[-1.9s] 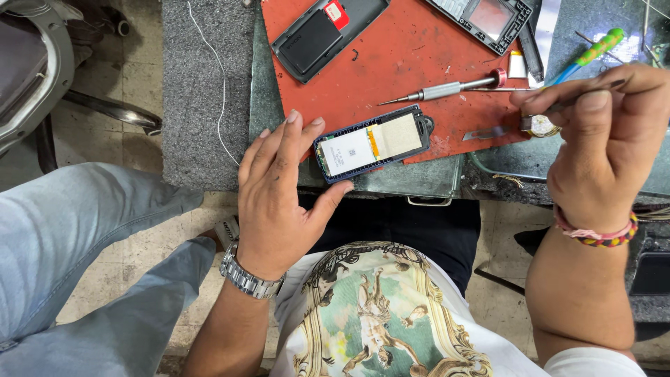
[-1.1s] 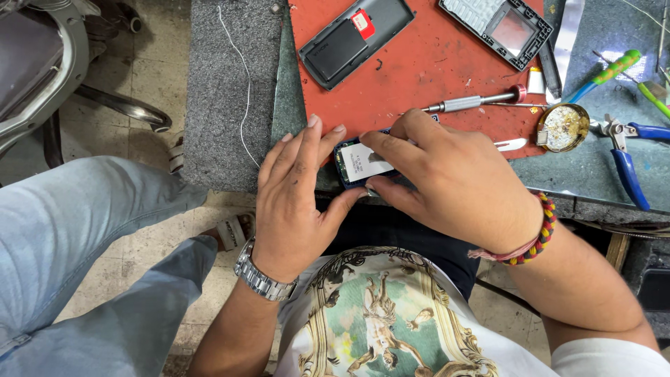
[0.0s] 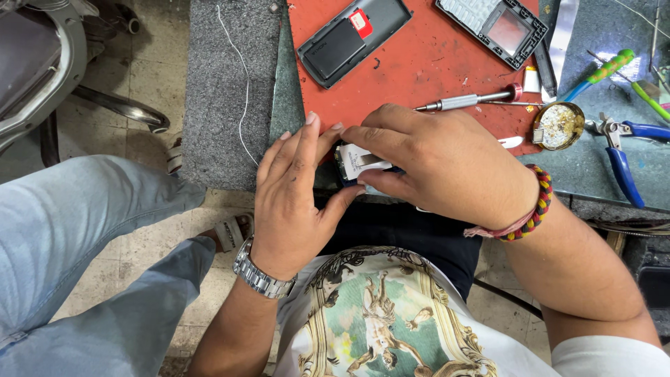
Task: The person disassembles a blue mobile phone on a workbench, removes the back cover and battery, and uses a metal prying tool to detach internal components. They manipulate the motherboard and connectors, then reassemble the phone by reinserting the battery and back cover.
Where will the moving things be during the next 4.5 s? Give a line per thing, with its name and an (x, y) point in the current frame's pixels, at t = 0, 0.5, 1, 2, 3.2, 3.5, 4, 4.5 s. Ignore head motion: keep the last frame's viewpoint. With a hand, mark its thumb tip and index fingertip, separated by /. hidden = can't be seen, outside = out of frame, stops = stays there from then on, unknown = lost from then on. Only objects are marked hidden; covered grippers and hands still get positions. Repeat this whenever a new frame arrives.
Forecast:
blue mobile phone body: (375, 160) (387, 158) (390, 151) (391, 148) (392, 148) (393, 145) (392, 143) (387, 141)
flat metal prying tool: (373, 159) (404, 156) (488, 120) hidden hidden hidden hidden hidden
left hand: (358, 188)/(311, 114) (358, 189)/(311, 115) (361, 189)/(311, 115) (362, 189)/(315, 115) (360, 186)/(323, 118) stops
right hand: (369, 183)/(347, 134) (389, 187)/(365, 142) (458, 161)/(451, 112) (397, 191)/(378, 169) (397, 198)/(376, 177) (400, 188)/(374, 170) (393, 186)/(373, 174) (394, 186)/(373, 172)

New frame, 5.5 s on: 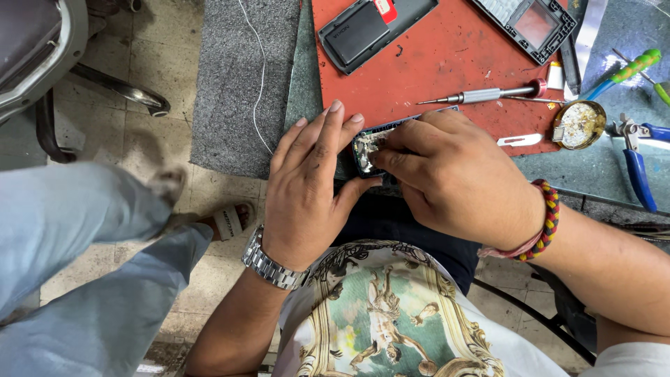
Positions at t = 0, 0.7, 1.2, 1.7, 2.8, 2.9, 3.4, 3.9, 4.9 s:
blue mobile phone body: (381, 141) (386, 136) (384, 137) (390, 148) (379, 152) (381, 151) (382, 150) (380, 150) (409, 144)
right hand: (399, 178)/(374, 159) (396, 187)/(377, 164) (402, 182)/(374, 161) (420, 152)/(402, 131) (403, 145)/(380, 127) (408, 136)/(383, 124) (405, 129)/(386, 126) (405, 134)/(381, 124) (451, 176)/(452, 164)

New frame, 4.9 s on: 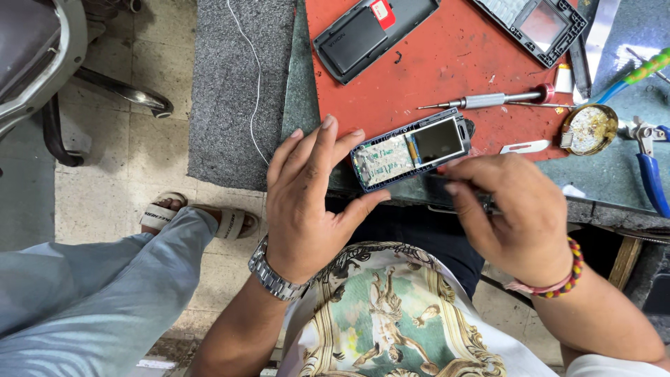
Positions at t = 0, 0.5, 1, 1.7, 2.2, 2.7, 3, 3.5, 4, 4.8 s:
blue mobile phone body: (410, 151) (413, 151) (418, 151) (426, 145) (424, 144) (425, 144) (425, 144) stops
flat metal prying tool: (476, 192) (445, 195) (414, 199) (439, 226) (440, 224) (438, 226) (443, 216) (439, 215) (440, 212) (422, 208)
thin white solder wire: (260, 78) (260, 78) (256, 96) (225, 126) stops
left hand: (384, 193)/(333, 120) (389, 198)/(334, 129) (397, 198)/(348, 153) (407, 196)/(370, 163) (408, 193)/(371, 163) (405, 195)/(370, 163) (408, 197)/(371, 162) (406, 194)/(371, 162) (407, 196)/(373, 161) (413, 198)/(386, 153)
right hand: (455, 182)/(456, 170) (439, 195)/(426, 181) (421, 207)/(418, 192) (417, 218)/(413, 203) (418, 215)/(414, 201) (416, 218)/(411, 199) (418, 218)/(409, 198) (416, 221)/(406, 198) (420, 218)/(409, 195) (417, 228)/(411, 208)

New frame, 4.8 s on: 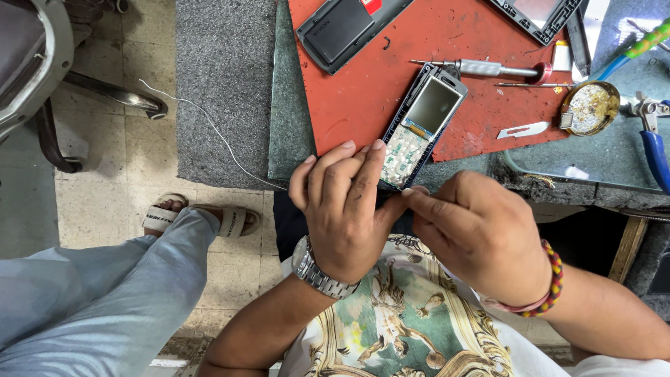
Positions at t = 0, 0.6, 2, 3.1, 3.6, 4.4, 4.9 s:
blue mobile phone body: (418, 128) (417, 128) (418, 129) (421, 134) (417, 141) (413, 146) (409, 147)
flat metal prying tool: (420, 198) (406, 195) (425, 184) (422, 190) (478, 143) (496, 115) (507, 96)
left hand: (411, 188)/(381, 144) (395, 193)/(382, 141) (412, 194)/(383, 140) (407, 199)/(386, 139) (405, 199)/(370, 134) (384, 187)/(360, 155) (380, 194)/(348, 142)
right hand: (417, 218)/(409, 199) (417, 215)/(403, 201) (441, 191)/(429, 172) (444, 189)/(416, 174) (491, 150)/(492, 141) (493, 111)/(497, 82) (436, 161)/(451, 107)

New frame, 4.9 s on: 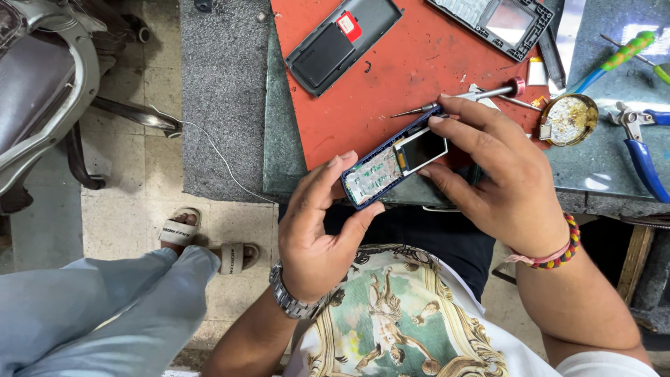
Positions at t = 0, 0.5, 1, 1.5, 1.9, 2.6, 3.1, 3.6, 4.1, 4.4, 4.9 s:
blue mobile phone body: (398, 159) (402, 168) (414, 183) (433, 202) (429, 199) (425, 199) (430, 198) (443, 196) (447, 196) (447, 197) (457, 251)
left hand: (374, 205)/(338, 156) (374, 218)/(343, 150) (352, 202)/(363, 174) (377, 222)/(387, 194) (365, 206)/(386, 192) (324, 217)/(328, 198) (216, 168)/(159, 145) (163, 101)/(124, 74) (103, 115)/(74, 112) (141, 191)/(139, 180) (408, 277)/(396, 217)
right hand: (427, 172)/(436, 121) (438, 186)/(445, 136) (458, 197)/(455, 170) (484, 212)/(462, 202) (484, 211)/(462, 206) (478, 213)/(457, 206) (482, 215)/(461, 205) (497, 211)/(474, 200) (501, 211)/(477, 202) (502, 216)/(479, 205) (512, 273)/(485, 250)

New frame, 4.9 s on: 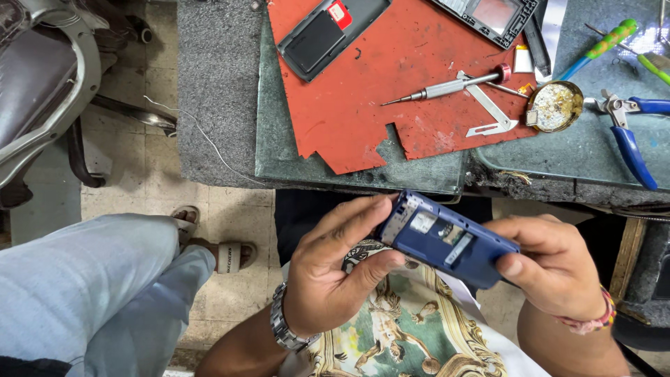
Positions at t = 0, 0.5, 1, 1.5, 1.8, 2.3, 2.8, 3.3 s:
blue mobile phone body: (448, 240) (448, 251) (446, 251) (415, 216) (392, 214) (402, 222) (408, 230) (407, 224)
left hand: (398, 263)/(386, 203) (398, 268)/(384, 214) (395, 270)/(381, 212) (391, 240)/(360, 164) (384, 234)/(382, 164) (382, 237)/(412, 187) (386, 244)/(422, 197) (392, 239)/(417, 189)
right hand: (504, 263)/(478, 242) (512, 285)/(484, 252) (515, 283)/(480, 254) (432, 253)/(452, 217) (417, 289)/(432, 230) (430, 292)/(442, 241) (431, 295)/(428, 257) (433, 291)/(420, 257)

